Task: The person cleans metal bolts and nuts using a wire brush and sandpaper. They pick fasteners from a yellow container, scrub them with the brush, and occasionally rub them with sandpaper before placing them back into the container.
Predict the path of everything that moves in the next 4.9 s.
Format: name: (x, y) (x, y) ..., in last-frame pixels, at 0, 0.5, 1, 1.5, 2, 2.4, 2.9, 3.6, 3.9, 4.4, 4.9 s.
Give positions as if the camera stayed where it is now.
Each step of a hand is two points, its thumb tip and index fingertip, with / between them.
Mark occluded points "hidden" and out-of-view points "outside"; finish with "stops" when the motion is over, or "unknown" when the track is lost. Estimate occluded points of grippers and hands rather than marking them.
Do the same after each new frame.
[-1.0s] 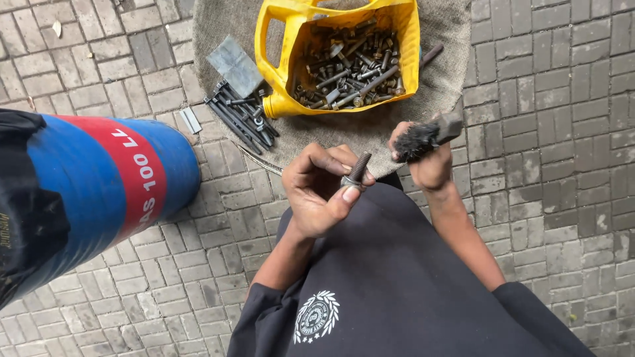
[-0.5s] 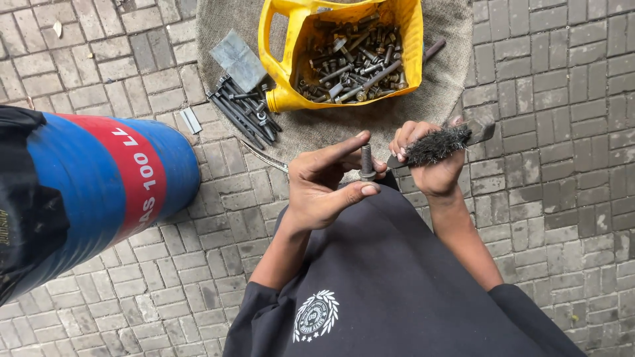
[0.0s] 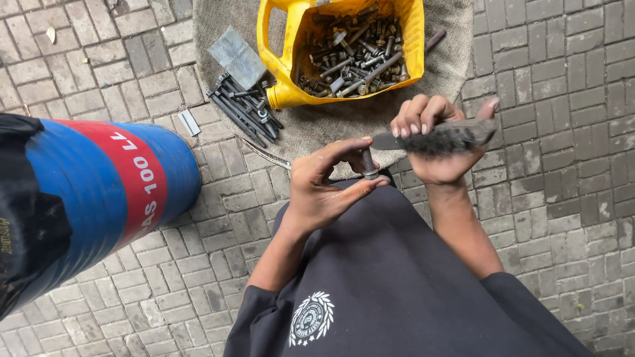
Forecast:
metal flange bolt: (369, 165) (367, 164) (366, 154) (365, 143) (364, 132) (353, 128) (341, 137) (342, 133) (350, 135) (353, 132) (341, 124)
wire brush: (439, 138) (392, 142) (405, 153) (395, 175) (419, 153) (428, 115) (431, 117) (388, 128) (375, 133) (377, 129) (379, 128)
left hand: (384, 177)/(370, 138) (371, 171)/(368, 143) (384, 159)/(379, 135) (377, 148)/(378, 130) (368, 137)/(365, 118) (363, 138)/(348, 104) (358, 146)/(343, 114) (356, 145)/(346, 108) (356, 149)/(352, 111) (358, 146)/(358, 109) (347, 138)/(338, 100)
right hand: (496, 106)/(431, 136) (407, 126)/(393, 129) (440, 172)/(397, 139) (408, 187)/(396, 164) (456, 165)/(410, 143) (458, 113)/(429, 106) (467, 90)/(422, 109) (412, 100)/(375, 122) (393, 108)/(370, 126) stops

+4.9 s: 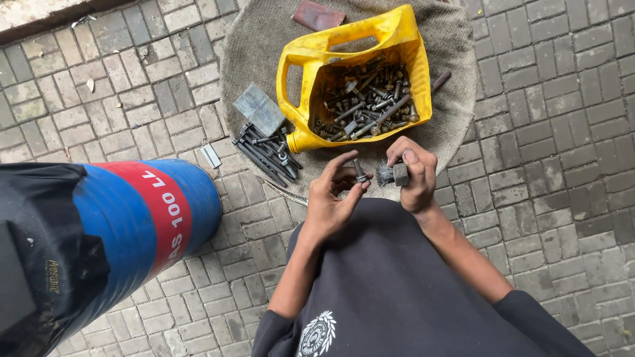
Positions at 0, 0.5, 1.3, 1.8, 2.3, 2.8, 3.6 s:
metal flange bolt: (359, 171) (363, 177) (365, 187) (363, 187) (360, 186) (357, 186) (343, 190)
wire brush: (395, 174) (393, 176) (385, 166) (376, 185) (396, 196) (396, 170) (396, 174)
left hand: (366, 182)/(356, 150) (367, 186)/(361, 158) (367, 197)/(363, 173) (363, 198)/(362, 173) (373, 194)/(374, 176) (367, 199)/(354, 167) (344, 199)/(347, 195)
right hand: (408, 152)/(390, 169) (406, 154)/(391, 167) (394, 152)/(397, 160) (382, 175)/(384, 179) (399, 197)/(394, 189) (373, 160)/(386, 169) (370, 164)/(378, 166)

